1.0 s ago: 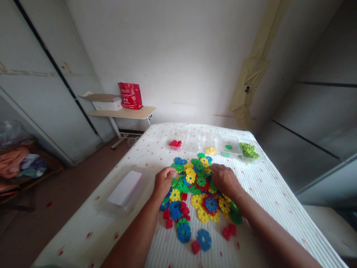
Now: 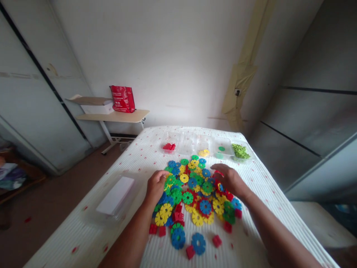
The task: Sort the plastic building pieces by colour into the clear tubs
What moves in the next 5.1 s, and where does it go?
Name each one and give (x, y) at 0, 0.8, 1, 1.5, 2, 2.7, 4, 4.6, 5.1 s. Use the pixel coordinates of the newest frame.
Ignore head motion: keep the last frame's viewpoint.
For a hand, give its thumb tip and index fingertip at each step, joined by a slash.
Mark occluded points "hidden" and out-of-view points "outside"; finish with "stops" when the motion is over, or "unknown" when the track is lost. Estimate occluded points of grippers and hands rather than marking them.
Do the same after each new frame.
bunch of red snowflake discs: hidden hidden hidden (229, 186) (231, 185) (227, 174) (207, 172) (207, 189) (208, 189)
left hand: (165, 175)/(169, 173) (171, 176)/(174, 174) (176, 172)/(179, 171) (169, 174)/(170, 173) stops
right hand: (217, 173)/(210, 169) (210, 187)/(204, 177) (218, 174)/(212, 169) (240, 173)/(235, 170) (234, 193)/(225, 180) (229, 179)/(224, 168) (206, 176)/(207, 169) (208, 197)/(208, 179) (215, 195)/(204, 177)

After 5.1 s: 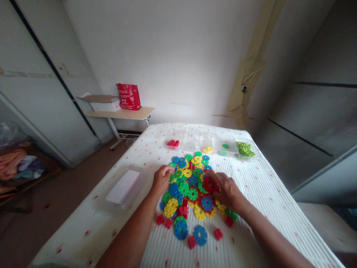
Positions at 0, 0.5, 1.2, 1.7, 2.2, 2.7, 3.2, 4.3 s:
bunch of red snowflake discs: (210, 185) (209, 185) (203, 175) (190, 169) (192, 171) (192, 171) (190, 169) (173, 133)
left hand: (171, 171)/(175, 170) (171, 171)/(174, 170) (192, 174)/(191, 173) (191, 171)/(189, 167) (189, 169)/(186, 168) (189, 170)/(187, 169) (190, 169)/(188, 166) (174, 131)/(171, 132)
right hand: (217, 191)/(207, 173) (220, 193)/(204, 175) (207, 180)/(201, 157) (196, 176)/(190, 155) (195, 178)/(191, 156) (195, 162)/(196, 167) (195, 161)/(199, 168) (227, 180)/(226, 182)

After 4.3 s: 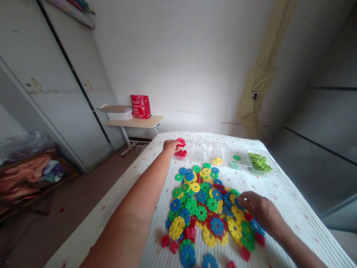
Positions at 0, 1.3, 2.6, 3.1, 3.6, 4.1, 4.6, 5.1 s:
pile of mixed-colour plastic pieces: (206, 209) (209, 208) (208, 202) (205, 204) stops
bunch of red snowflake discs: (181, 143) (184, 150) (184, 150) hidden hidden hidden hidden hidden
red plastic piece: hidden hidden (233, 195) (191, 153) hidden hidden hidden hidden
left hand: (181, 142)/(179, 142) outside/(190, 218) (197, 205)/(200, 201) (174, 193)/(179, 189) stops
right hand: (240, 199)/(239, 201) (258, 241)/(244, 216) (231, 200)/(229, 195) (190, 158)/(188, 154) (193, 170)/(192, 169) (192, 179)/(192, 173) (194, 172)/(191, 168) (207, 171)/(205, 168)

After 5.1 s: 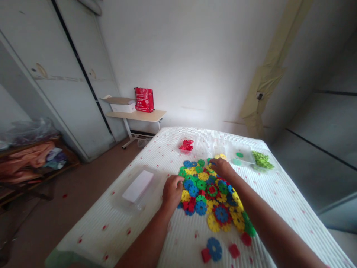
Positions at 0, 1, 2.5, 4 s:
blue snowflake disc: hidden (220, 170) (244, 188) (247, 182)
right hand: (212, 165)/(209, 162) (220, 170)/(221, 167) (243, 194)/(239, 187) (240, 184)/(241, 182)

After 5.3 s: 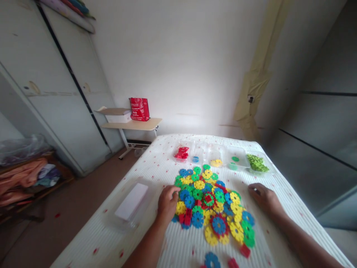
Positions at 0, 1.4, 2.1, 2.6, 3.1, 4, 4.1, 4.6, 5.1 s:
green snowflake disc: hidden hidden (210, 197) (214, 197) (214, 197) (237, 184) (235, 188) (247, 190) (247, 201)
left hand: (175, 192)/(180, 190) (190, 204)/(199, 203) (175, 194)/(182, 193) stops
right hand: (250, 188)/(248, 189) (250, 191)/(247, 191) (213, 207)/(204, 194) (216, 203)/(211, 195) (217, 202)/(210, 193) (238, 187)/(232, 182) (237, 190)/(231, 185) (250, 194)/(244, 191) (251, 210)/(241, 196)

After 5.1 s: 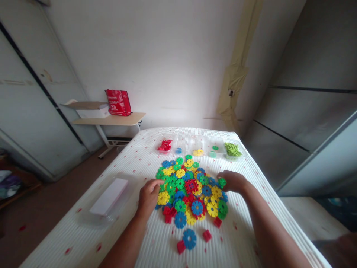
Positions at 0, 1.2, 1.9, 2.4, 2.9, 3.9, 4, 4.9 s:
green snowflake disc: (222, 182) (203, 179) (208, 177) (217, 147) (213, 154) stops
yellow snowflake disc: (230, 184) (230, 184) (230, 184) (230, 184) (230, 184) (229, 183) (230, 183) (218, 192)
right hand: (225, 190)/(217, 179) (206, 186)/(200, 174) (208, 183)/(205, 175) (217, 151)/(218, 145) (226, 150)/(224, 151) (228, 187)/(225, 181) (228, 187)/(226, 181) (217, 197)/(212, 188)

